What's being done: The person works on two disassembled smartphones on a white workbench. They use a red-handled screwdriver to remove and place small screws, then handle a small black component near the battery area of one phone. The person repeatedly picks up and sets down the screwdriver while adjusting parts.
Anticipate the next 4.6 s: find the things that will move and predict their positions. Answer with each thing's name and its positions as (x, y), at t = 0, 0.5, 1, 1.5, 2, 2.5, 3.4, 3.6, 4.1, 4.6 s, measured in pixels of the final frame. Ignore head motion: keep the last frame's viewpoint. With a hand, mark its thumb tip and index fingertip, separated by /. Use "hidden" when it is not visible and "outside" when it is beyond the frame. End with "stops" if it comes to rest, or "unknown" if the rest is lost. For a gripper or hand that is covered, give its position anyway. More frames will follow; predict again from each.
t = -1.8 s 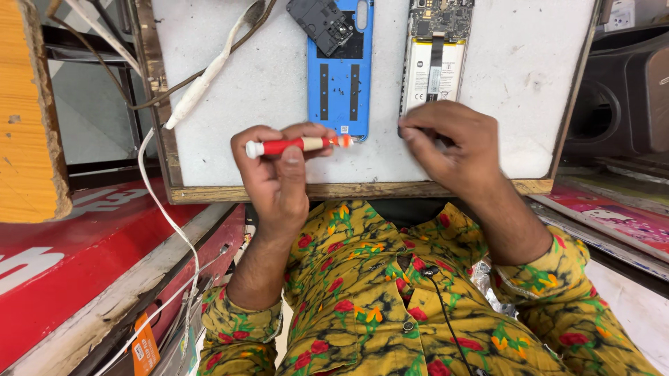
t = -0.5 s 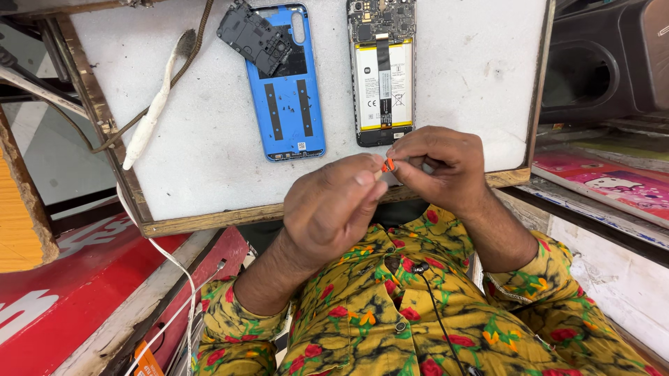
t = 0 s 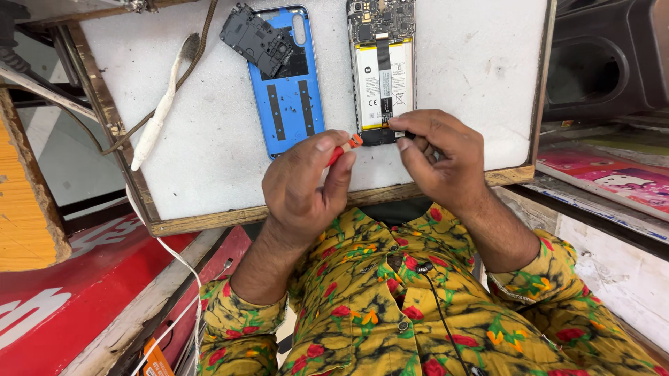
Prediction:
red-handled screwdriver: (339, 153) (350, 164) (342, 166) (308, 157) (304, 152) (315, 157) (340, 167) (332, 156) (314, 158) (330, 172)
left hand: (355, 153)/(328, 141) (362, 162)/(347, 144) (352, 165)/(328, 140) (313, 158)/(270, 133) (309, 154)/(266, 129) (320, 161)/(275, 133) (342, 174)/(316, 142) (336, 160)/(307, 129) (316, 157)/(274, 130) (339, 176)/(295, 156)
right hand: (404, 140)/(397, 123) (420, 138)/(402, 133) (422, 138)/(403, 135) (376, 176)/(378, 166) (374, 179)/(380, 169) (385, 162)/(390, 155) (370, 191)/(372, 184) (366, 179)/(368, 172) (370, 167)/(383, 157) (369, 171)/(381, 161)

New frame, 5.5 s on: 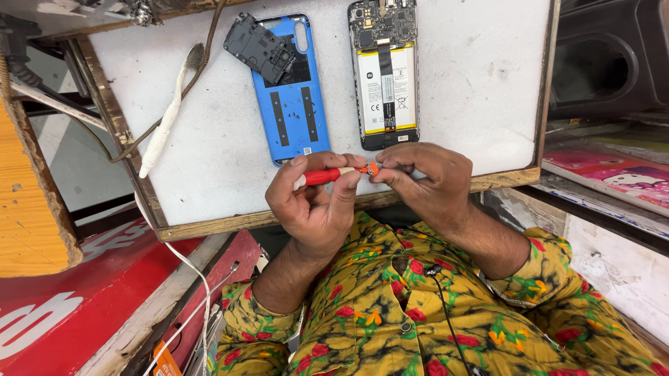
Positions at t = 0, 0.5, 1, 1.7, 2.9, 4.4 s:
red-handled screwdriver: (337, 174) (332, 174) (338, 173) (337, 177) (337, 168) (349, 158)
left hand: (356, 177)/(302, 160) (351, 178)/(294, 161) (358, 180)/(303, 162) (355, 179)/(309, 164) (359, 164)/(314, 155) (366, 158)/(339, 153)
right hand: (373, 175)/(389, 163) (380, 169)/(389, 161) (380, 169)/(388, 160) (370, 170)/(383, 163) (381, 174)/(398, 143) (448, 125)/(438, 129)

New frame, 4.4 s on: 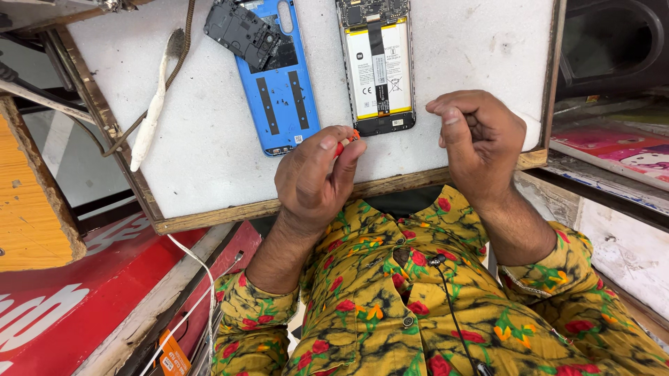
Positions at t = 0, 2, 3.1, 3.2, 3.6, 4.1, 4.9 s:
red-handled screwdriver: (343, 145) (364, 142) (366, 136) (374, 143) (306, 147) (228, 152) (261, 149)
left hand: (363, 145)/(329, 140) (366, 152)/(396, 137) (378, 159)/(397, 141) (382, 154)/(408, 140) (372, 145)/(379, 122) (243, 143)/(184, 146) (278, 147)/(209, 136)
right hand: (452, 106)/(442, 111) outside (395, 158)/(396, 149) (397, 157)/(396, 145) (395, 153)/(395, 148) (441, 118)/(434, 116) (449, 113)/(444, 113)

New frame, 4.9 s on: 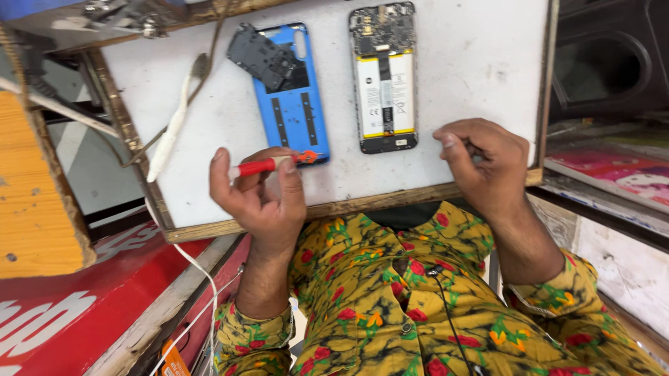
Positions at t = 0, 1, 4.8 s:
red-handled screwdriver: (272, 164) (351, 139) (397, 142)
left hand: (288, 162)/(225, 151) (362, 143)/(324, 112) (399, 153)/(433, 143)
right hand: (448, 133)/(443, 132) (420, 159)/(404, 144) unknown

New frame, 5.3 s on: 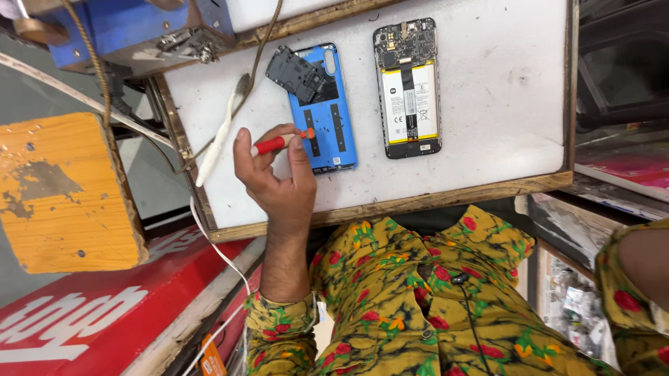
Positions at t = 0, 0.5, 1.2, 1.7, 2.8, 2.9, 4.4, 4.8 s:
red-handled screwdriver: (280, 142) (305, 138) (324, 150) (362, 148) (343, 148) (345, 147) (333, 157) (333, 154)
left hand: (299, 139)/(253, 130) (317, 139)/(277, 125) (337, 154)/(285, 135) (377, 154)/(335, 124) (357, 151)/(309, 129) (357, 151)/(310, 128) (345, 159)/(290, 137) (348, 156)/(292, 133)

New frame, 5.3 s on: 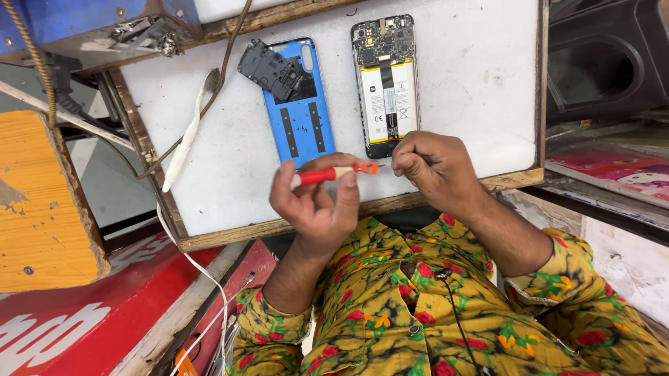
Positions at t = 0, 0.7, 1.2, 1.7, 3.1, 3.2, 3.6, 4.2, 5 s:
red-handled screwdriver: (334, 173) (346, 167) (346, 160) (375, 156) (371, 179) (370, 178) (375, 179) (349, 170) (338, 149)
left hand: (351, 173)/(295, 158) (365, 169)/(309, 159) (368, 162)/(309, 148) (390, 162)/(341, 130) (394, 182)/(337, 165) (395, 181)/(338, 163) (397, 180)/(342, 162) (367, 167)/(311, 156) (351, 150)/(306, 122)
right hand: (398, 158)/(402, 166) (397, 151)/(397, 163) (401, 150)/(398, 158) (414, 161)/(414, 163) (429, 164)/(415, 177) (428, 163)/(415, 176) (428, 165)/(417, 173) (455, 144)/(412, 125) (486, 135)/(449, 134)

